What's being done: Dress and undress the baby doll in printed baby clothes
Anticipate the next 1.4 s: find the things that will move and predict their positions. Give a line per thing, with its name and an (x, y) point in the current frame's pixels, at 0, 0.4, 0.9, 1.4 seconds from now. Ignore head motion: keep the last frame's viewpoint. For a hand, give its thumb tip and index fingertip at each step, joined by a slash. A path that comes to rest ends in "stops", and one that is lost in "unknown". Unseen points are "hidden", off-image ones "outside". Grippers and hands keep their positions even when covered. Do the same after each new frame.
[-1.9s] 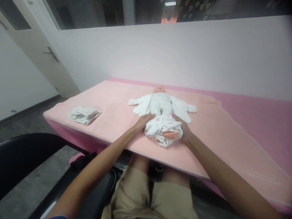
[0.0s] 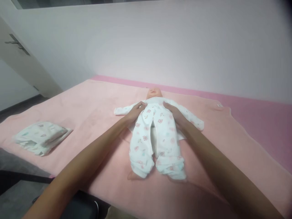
left hand: (149, 105)/(145, 111) (148, 108)/(149, 113) (147, 105)/(153, 109) (149, 107)/(148, 111)
right hand: (162, 104)/(162, 112) (166, 110)/(163, 113) unknown

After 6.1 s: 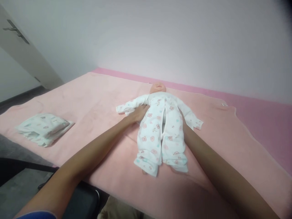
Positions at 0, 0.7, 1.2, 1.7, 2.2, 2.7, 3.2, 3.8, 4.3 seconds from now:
white printed baby pants: (161, 128) (160, 128) (160, 127) (160, 125) (159, 127) (157, 137) (157, 143) (159, 152) (160, 138)
left hand: (151, 111)/(147, 114) (147, 102)/(146, 106) (146, 96)/(146, 100) (147, 97)/(147, 97) (143, 100)/(145, 98) (133, 171)/(134, 162) (133, 173)/(132, 169) (145, 201)/(143, 189) (163, 174)/(160, 169)

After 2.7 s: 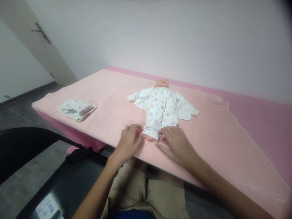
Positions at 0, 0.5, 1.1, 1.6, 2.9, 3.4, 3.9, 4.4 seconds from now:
white printed baby pants: (161, 111) (161, 115) (162, 120) (163, 114) (163, 119) (163, 121) (163, 123) (163, 123)
left hand: (143, 134)/(144, 129) (143, 137)/(142, 135) (152, 150)/(151, 142) (164, 140)/(162, 136) (168, 146)/(166, 142) (166, 148)/(167, 144) (163, 156)/(167, 152) (149, 134)/(143, 128)
right hand: (157, 143)/(159, 140) (159, 142)/(159, 143) (177, 146)/(178, 139) (179, 142)/(176, 139) (182, 148)/(182, 141) (181, 152)/(184, 147) (180, 158)/(180, 150) (184, 143)/(185, 140)

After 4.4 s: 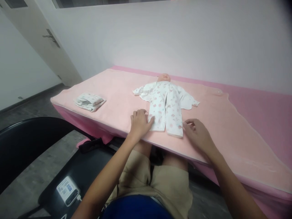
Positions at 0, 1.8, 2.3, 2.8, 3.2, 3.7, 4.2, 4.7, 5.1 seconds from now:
white printed baby pants: (165, 108) (164, 102) (164, 102) (164, 102) (163, 105) (163, 107) (163, 108) (163, 107) (162, 105)
right hand: (184, 123)/(185, 123) (163, 104)/(164, 104) (163, 104)/(163, 104) (163, 107)/(161, 107) (158, 116)/(157, 115) (175, 115)/(175, 123) (177, 110)/(177, 114) (176, 132)/(179, 135) (185, 124)/(185, 126)

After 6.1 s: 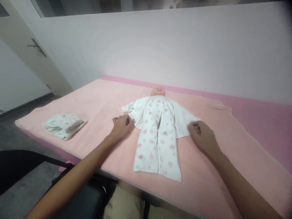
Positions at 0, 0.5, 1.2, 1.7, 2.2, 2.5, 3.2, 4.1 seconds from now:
white printed baby shirt: (180, 118) (181, 118) (158, 108) (158, 108) (159, 111) (158, 111) (158, 108) (158, 111)
left hand: (133, 120)/(129, 125) (132, 113)/(128, 116) (142, 126)/(142, 118) (139, 130)/(136, 132) (153, 93)/(147, 97) (160, 93)/(162, 96) (160, 109)/(162, 108) (162, 102)/(159, 99)
right hand: (190, 127)/(191, 128) (195, 124)/(198, 131) (173, 129)/(175, 124) (176, 133)/(183, 139) (163, 96)/(168, 100) (165, 94)/(168, 97) (158, 104)/(166, 108) (167, 101)/(170, 106)

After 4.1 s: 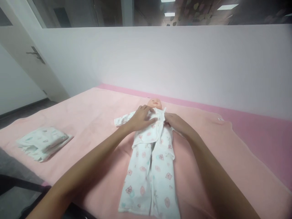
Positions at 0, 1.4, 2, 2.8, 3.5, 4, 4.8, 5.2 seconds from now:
left hand: (158, 120)/(156, 115) (155, 123)/(154, 126) (158, 125)/(155, 127) (155, 117)/(154, 116) (158, 114)/(150, 117) (158, 114)/(152, 118) (159, 115)/(154, 118) (159, 114)/(154, 117)
right hand: (164, 117)/(168, 123) (158, 124)/(159, 123) (158, 123)/(160, 127) (161, 116)/(162, 116) (157, 115)/(159, 115) (157, 114)/(161, 113) (158, 115)/(160, 113) (157, 116)/(157, 116)

